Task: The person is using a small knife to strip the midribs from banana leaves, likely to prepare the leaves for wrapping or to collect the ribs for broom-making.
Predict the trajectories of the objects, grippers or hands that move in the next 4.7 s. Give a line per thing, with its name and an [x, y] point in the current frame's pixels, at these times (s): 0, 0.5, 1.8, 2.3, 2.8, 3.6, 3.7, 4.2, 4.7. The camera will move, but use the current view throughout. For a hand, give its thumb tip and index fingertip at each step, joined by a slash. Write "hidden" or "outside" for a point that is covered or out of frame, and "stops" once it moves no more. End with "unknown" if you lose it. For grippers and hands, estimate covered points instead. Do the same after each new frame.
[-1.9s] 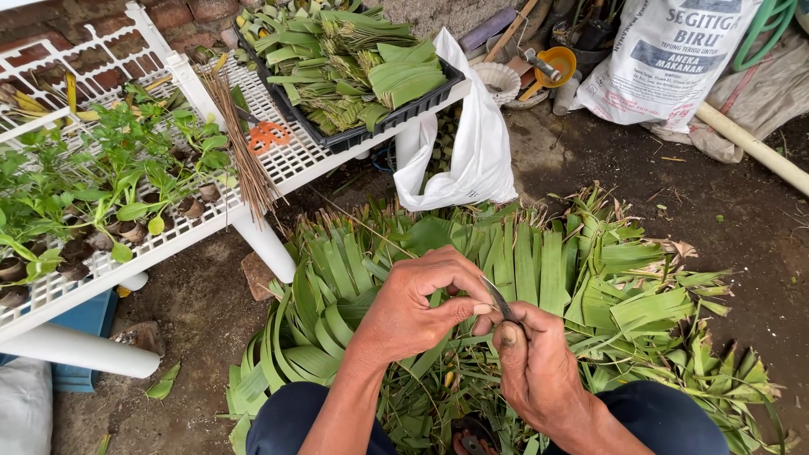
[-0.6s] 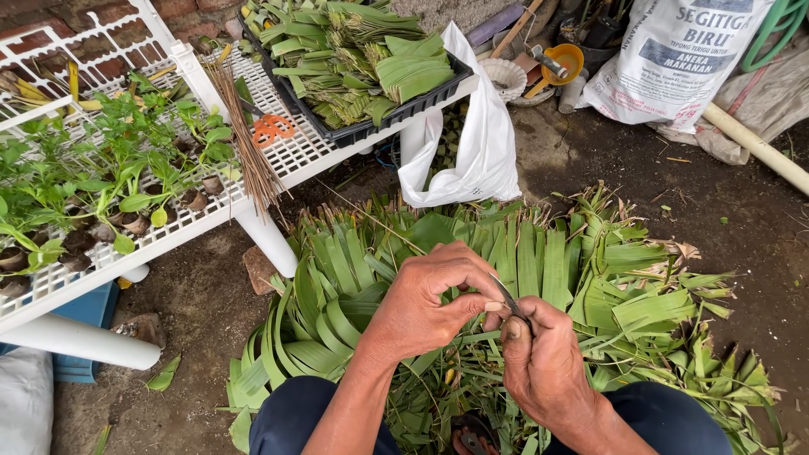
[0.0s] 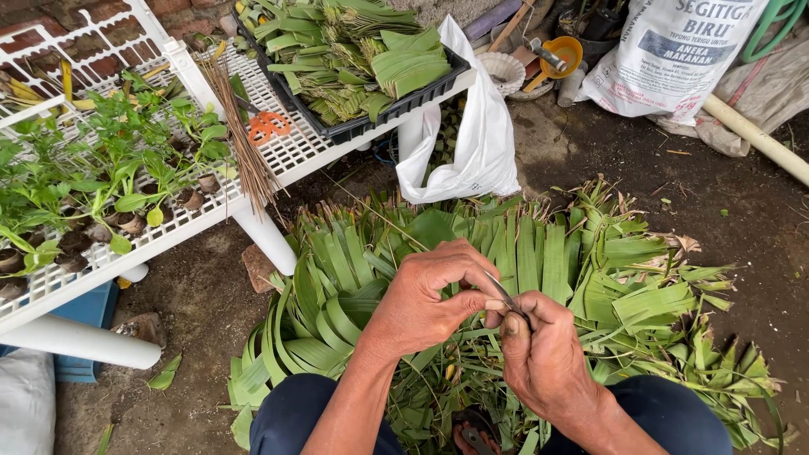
small dark knife: [511, 301] [518, 312] [573, 267] [539, 265] [530, 282] [529, 287] [528, 287] [529, 288] [519, 308]
thin leaf rib stick: [411, 238] [417, 235] [418, 263] [417, 262] [425, 257] [429, 245] [429, 246] [429, 245] [441, 226]
left hand: [493, 304]/[493, 304] [495, 302]/[500, 300] [508, 280]/[516, 279] [504, 280]/[504, 274] [515, 293]/[514, 289] [510, 295]/[516, 291] [510, 295]/[515, 291] [511, 296]/[515, 291] [517, 303]/[520, 301]
right hand: [503, 321]/[498, 319] [507, 314]/[518, 297] [542, 286]/[536, 292] [545, 297]/[539, 286] [536, 311]/[538, 291] [536, 314]/[539, 294] [535, 314]/[541, 294] [535, 317]/[540, 295] [531, 320]/[541, 297]

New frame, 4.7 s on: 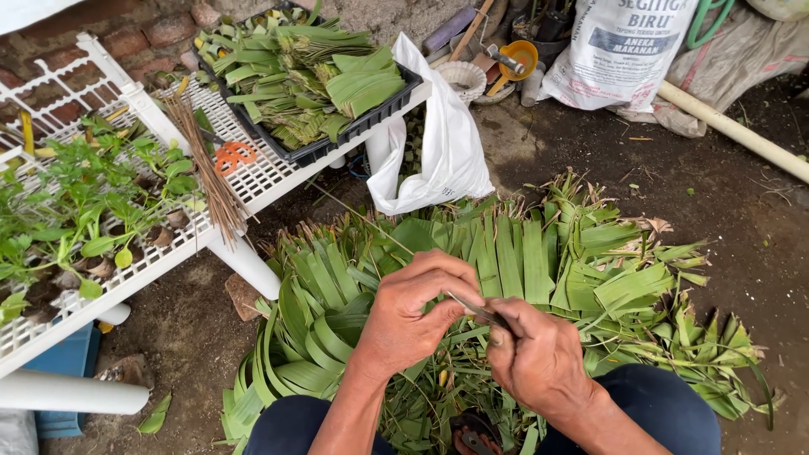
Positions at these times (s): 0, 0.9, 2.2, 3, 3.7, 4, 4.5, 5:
small dark knife: [484, 313] [501, 298] [532, 294] [510, 306] [509, 307] [505, 316] [506, 325] [506, 314]
right hand: [497, 323]/[502, 300] [502, 324]/[512, 304] [529, 323]/[522, 300] [510, 334]/[516, 313] [508, 336]/[521, 316] [504, 332]/[496, 324] [503, 334]/[512, 307] [504, 328]/[508, 313]

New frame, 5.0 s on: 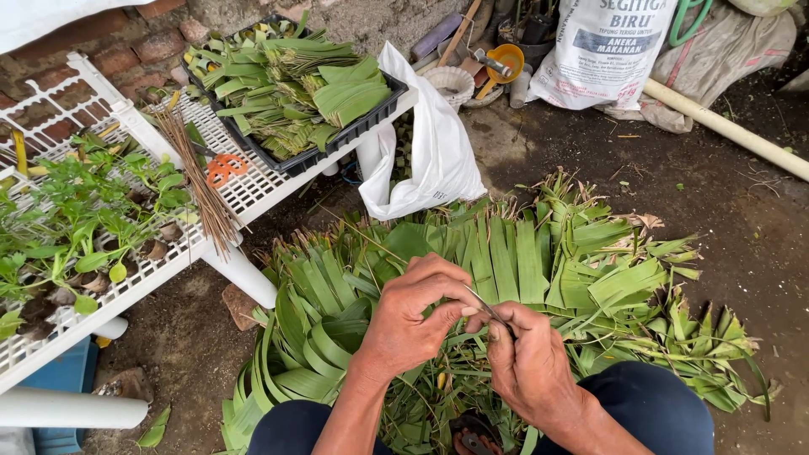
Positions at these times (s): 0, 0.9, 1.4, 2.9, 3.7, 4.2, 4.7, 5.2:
small dark knife: [493, 313] [491, 310] [484, 307] [504, 284] [526, 287] [512, 295] stops
thin leaf rib stick: [392, 254] [388, 261] [387, 262] [375, 271] [398, 280] [406, 268] [401, 268] [407, 265]
left hand: [473, 310]/[476, 310] [469, 308]/[470, 312] [463, 311]/[467, 311] [479, 280]/[485, 285] [490, 304]/[495, 296] [494, 304]/[492, 303] stops
right hand: [492, 327]/[495, 312] [484, 327]/[499, 308] [481, 328]/[497, 309] [500, 290]/[502, 290] [535, 311]/[531, 306] [520, 323]/[518, 303] stops

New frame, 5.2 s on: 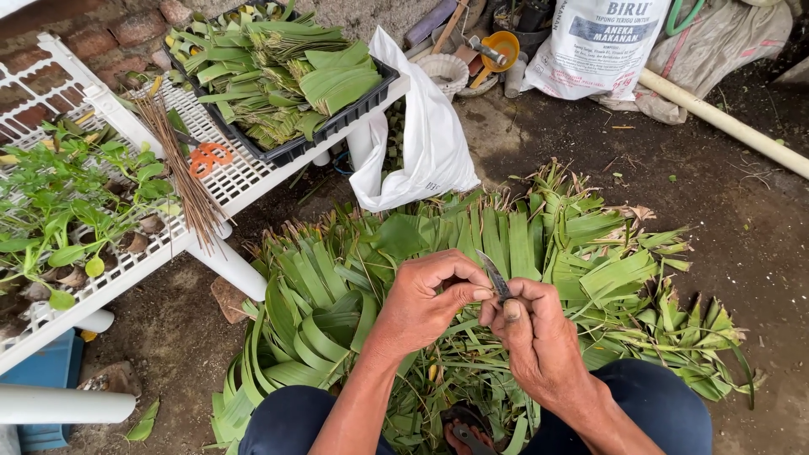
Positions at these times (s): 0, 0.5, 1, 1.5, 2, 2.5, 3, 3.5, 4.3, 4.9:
small dark knife: [498, 282] [500, 282] [498, 284] [498, 284] [492, 286] [497, 296] [491, 305] [496, 301] [526, 302] [524, 271]
left hand: [488, 295]/[485, 293] [488, 295]/[484, 294] [487, 293]/[483, 292] [483, 295]/[483, 293] [481, 294]/[483, 292] [475, 296]/[482, 290] [487, 306]/[487, 302] [482, 299]/[488, 290] [474, 290]/[480, 287] [477, 278]/[489, 278]
right hand: [507, 309]/[506, 294] [507, 309]/[508, 291] [504, 309]/[510, 287] [503, 310]/[508, 288] [496, 310]/[507, 292] [503, 314]/[496, 314] [496, 317]/[506, 294] [499, 314]/[494, 315] [500, 299]/[506, 280] [508, 281]/[510, 284]

